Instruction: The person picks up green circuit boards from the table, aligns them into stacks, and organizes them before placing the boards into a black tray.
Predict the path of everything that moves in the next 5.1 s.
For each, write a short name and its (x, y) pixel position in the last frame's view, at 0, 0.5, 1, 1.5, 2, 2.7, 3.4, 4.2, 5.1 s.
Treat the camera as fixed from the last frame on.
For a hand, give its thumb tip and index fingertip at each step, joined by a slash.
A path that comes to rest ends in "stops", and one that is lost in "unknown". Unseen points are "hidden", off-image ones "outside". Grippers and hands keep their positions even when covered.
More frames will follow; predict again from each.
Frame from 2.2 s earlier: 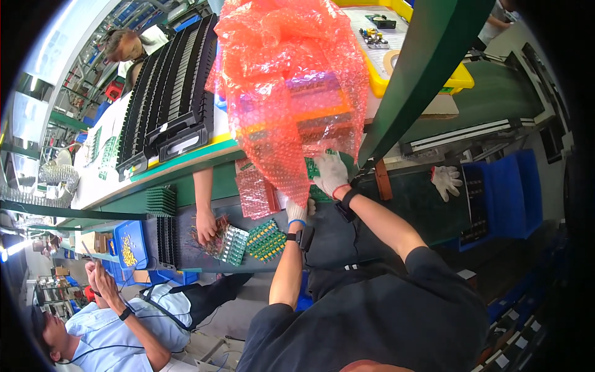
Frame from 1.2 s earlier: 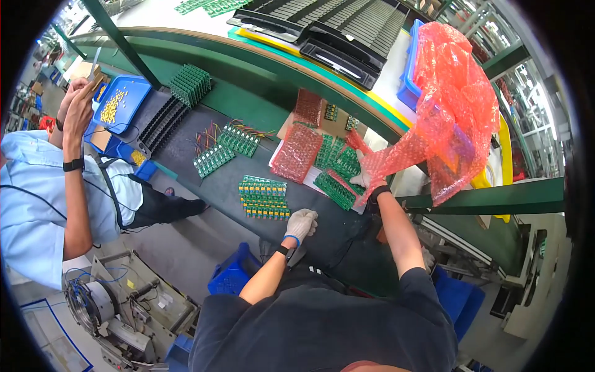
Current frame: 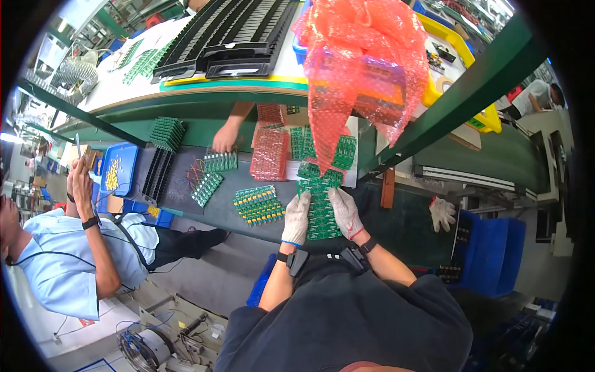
green circuit board panel: (321, 209) (334, 209) (333, 207) (342, 209) (340, 213) (348, 218) (345, 219) (297, 215) (335, 169)
green circuit board strip: hidden hidden hidden hidden hidden hidden hidden (326, 203) (333, 180)
left hand: (307, 195)/(313, 195) (308, 197)/(313, 196) (309, 205)/(317, 197) (321, 199)/(324, 193) (311, 205)/(318, 198) (320, 203)/(324, 201) (315, 206)/(319, 198) (279, 204)/(286, 202) (301, 170)/(302, 171)
right hand: (332, 190)/(327, 197) (339, 195)/(329, 193) (346, 211)/(343, 198) (345, 194)/(335, 196) (344, 199)/(334, 204) (350, 201)/(338, 201) (351, 202)/(339, 202) (336, 189)/(330, 187) (319, 184)/(313, 184)

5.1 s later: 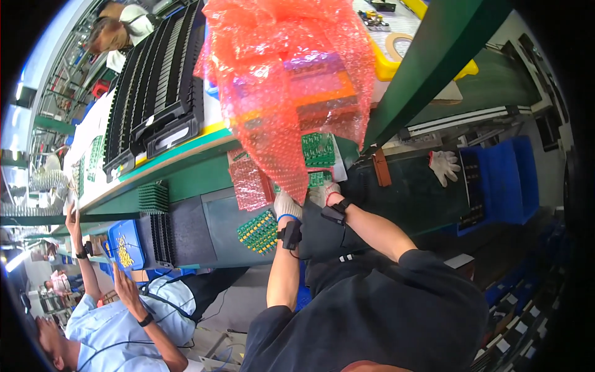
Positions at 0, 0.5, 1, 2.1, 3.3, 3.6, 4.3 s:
green circuit board panel: (314, 179) (312, 181) (301, 189) stops
green circuit board panel: (318, 150) (318, 150) (300, 146) (297, 214) (319, 242) (321, 241) (297, 235)
left hand: (285, 184)/(287, 184) (289, 179)/(291, 188) (292, 187)/(294, 195) (287, 213)/(292, 207) (298, 227)/(303, 217) (300, 226)/(303, 217) (275, 225)/(282, 220)
right hand: (308, 190)/(303, 192) (323, 189)/(321, 196) (298, 160)/(293, 146) (304, 211)/(289, 218) (321, 210)/(312, 216) (324, 209)/(314, 213) (331, 190)/(323, 193)

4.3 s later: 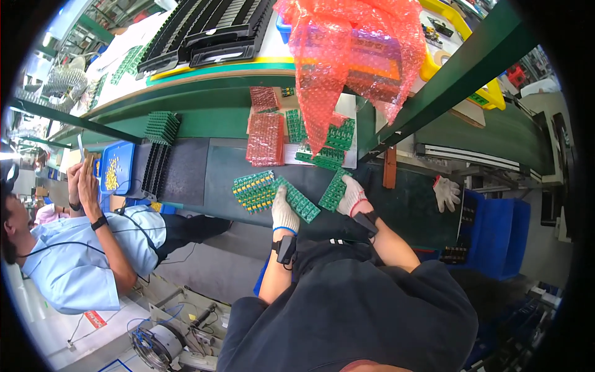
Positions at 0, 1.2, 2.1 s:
green circuit board panel: (297, 200) (330, 161) hidden
green circuit board strip: (335, 190) (335, 159) hidden
left hand: (279, 185)/(287, 183) (313, 158)/(312, 158) (335, 166)/(328, 159)
right hand: (342, 173)/(334, 173) (331, 171)/(322, 174) (347, 154)/(344, 154)

